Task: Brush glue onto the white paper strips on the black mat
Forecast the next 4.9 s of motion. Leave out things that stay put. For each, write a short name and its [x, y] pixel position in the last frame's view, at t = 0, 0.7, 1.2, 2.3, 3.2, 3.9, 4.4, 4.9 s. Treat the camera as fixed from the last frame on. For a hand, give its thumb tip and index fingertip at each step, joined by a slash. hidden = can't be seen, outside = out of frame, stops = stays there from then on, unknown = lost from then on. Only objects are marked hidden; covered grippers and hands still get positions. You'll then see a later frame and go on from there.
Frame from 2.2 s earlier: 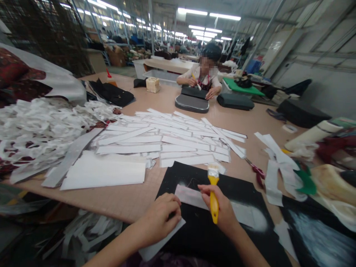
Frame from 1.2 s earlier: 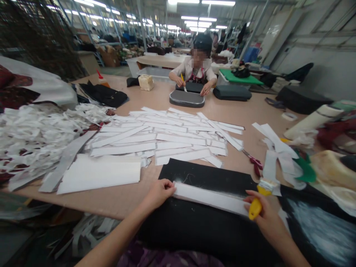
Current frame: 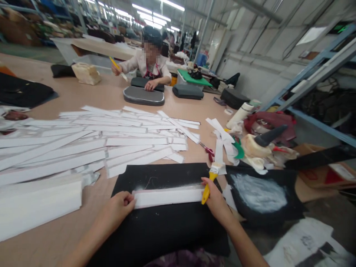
yellow-handled glue brush: [210, 184] [206, 183] [205, 193] [159, 188] [199, 176] [216, 183] [220, 189] [205, 192]
white paper strip: [169, 197] [167, 198] [169, 197] [169, 197] [169, 197] [169, 197] [166, 196] [150, 165]
red patterned fabric strip with pale backing: [169, 190] [169, 190] [169, 190] [169, 190] [169, 190] [169, 190] [167, 193] [121, 148]
left hand: [135, 201]/[132, 205] [134, 201]/[132, 205] [141, 207]/[146, 199] [157, 220]/[161, 206] [156, 213]/[161, 208] [182, 204]/[185, 203] [183, 192]/[184, 196] [111, 125]/[112, 129]
right hand: [208, 193]/[203, 180] [207, 195]/[198, 181] [202, 193]/[195, 184] [156, 192]/[155, 190] [192, 175]/[195, 177] [214, 181]/[213, 184] [219, 190]/[211, 183] [203, 197]/[196, 190]

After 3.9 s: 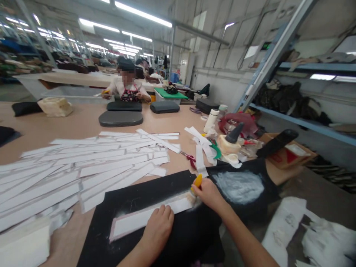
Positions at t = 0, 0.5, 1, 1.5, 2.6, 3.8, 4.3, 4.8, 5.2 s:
yellow-handled glue brush: [195, 188] [198, 192] [190, 199] [189, 202] [162, 202] [97, 234] [43, 257] [38, 262] [83, 231]
white paper strip: [153, 216] [151, 215] [132, 187] [120, 167] [148, 161] stops
red patterned fabric strip with pale backing: [151, 210] [151, 212] [97, 176] [120, 166] [148, 160] stops
white paper strip: hidden hidden hidden hidden hidden outside outside hidden [43, 256]
left hand: [167, 218]/[171, 217] [166, 205]/[167, 209] [78, 155]/[80, 160] [145, 168]/[150, 164] [115, 256]/[131, 234] outside/[37, 265] outside unknown
right hand: [192, 186]/[192, 190] [196, 193]/[190, 189] [188, 205]/[181, 200] [190, 207]/[181, 204] [159, 201]/[162, 203] [99, 235]/[84, 238] [45, 262]/outside outside outside/[69, 232]

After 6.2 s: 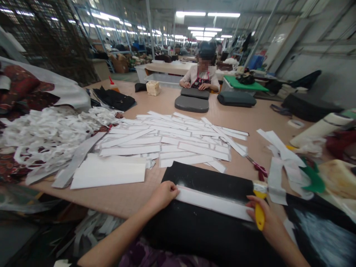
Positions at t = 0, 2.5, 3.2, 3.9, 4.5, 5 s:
yellow-handled glue brush: [260, 204] outside [249, 194] [180, 180] [270, 208] [301, 221]
left hand: [177, 191]/[175, 193] [189, 212]/[196, 206] [193, 215]/[197, 206] [196, 218]/[199, 210] [213, 211]/[216, 211] [234, 215]/[231, 217]
right hand: [248, 208]/[248, 199] outside [238, 188]/[238, 192] [176, 183]/[177, 183] [273, 206]/[269, 206] [296, 218]/[290, 218]

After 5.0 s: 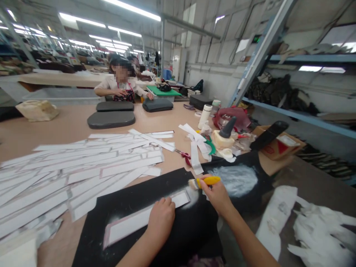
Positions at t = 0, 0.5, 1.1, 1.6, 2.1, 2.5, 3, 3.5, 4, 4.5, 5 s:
yellow-handled glue brush: [204, 182] [209, 186] [197, 192] [188, 196] [186, 194] [185, 194] [185, 191] [186, 191] [172, 197] [155, 211] [111, 219]
white paper strip: [147, 217] [147, 217] [143, 218] [141, 218] [143, 217] [143, 216] [138, 187] [134, 166] stops
red patterned fabric strip with pale backing: [146, 211] [146, 211] [143, 213] [141, 213] [143, 212] [142, 212] [45, 164] [134, 164] stops
left hand: [172, 209]/[172, 213] [186, 196]/[188, 199] [182, 194]/[184, 196] [177, 191]/[178, 193] [171, 197]/[175, 188] [162, 205]/[165, 207] [11, 141]/[16, 144] [147, 148]/[149, 145] [127, 240]/[129, 222] [117, 251]/[120, 237] [124, 253]/[125, 239]
right hand: [201, 182]/[200, 184] [207, 184]/[204, 184] [195, 195]/[189, 186] [186, 197]/[182, 195] [184, 200]/[181, 194] [179, 200]/[179, 195] [179, 200]/[179, 194] [178, 202]/[178, 195] [170, 213]/[165, 202] [153, 213]/[144, 208] [103, 222]/[112, 221]

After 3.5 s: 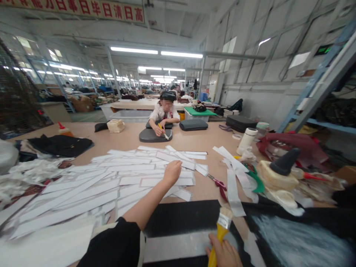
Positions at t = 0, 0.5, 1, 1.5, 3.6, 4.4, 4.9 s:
yellow-handled glue brush: [220, 234] [202, 234] [182, 246] [143, 234] hidden [82, 253] [90, 250]
white paper strip: hidden hidden hidden hidden outside outside [32, 263]
left hand: [181, 167]/[182, 164] outside/[155, 245] outside/[146, 259] outside/[149, 264] [89, 254]/[88, 252] [75, 258]/[80, 256] [8, 263]/outside
right hand: [209, 245]/[209, 235] [197, 256]/[193, 237] [180, 247]/[172, 236] [137, 235]/[143, 236] unknown

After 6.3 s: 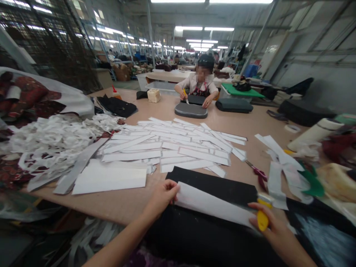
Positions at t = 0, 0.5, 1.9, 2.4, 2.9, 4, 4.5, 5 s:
yellow-handled glue brush: [263, 213] [260, 210] [269, 215] outside [265, 207] [181, 185] [210, 195] [272, 223]
left hand: [180, 185]/[177, 190] [178, 199]/[176, 202] [188, 215]/[196, 210] unknown
right hand: [251, 217]/[249, 206] [251, 216]/[250, 208] [264, 208]/[258, 210] outside [269, 203]/[264, 202] [179, 186]/[179, 188] [218, 193]/[216, 194] [274, 220]/[270, 221]

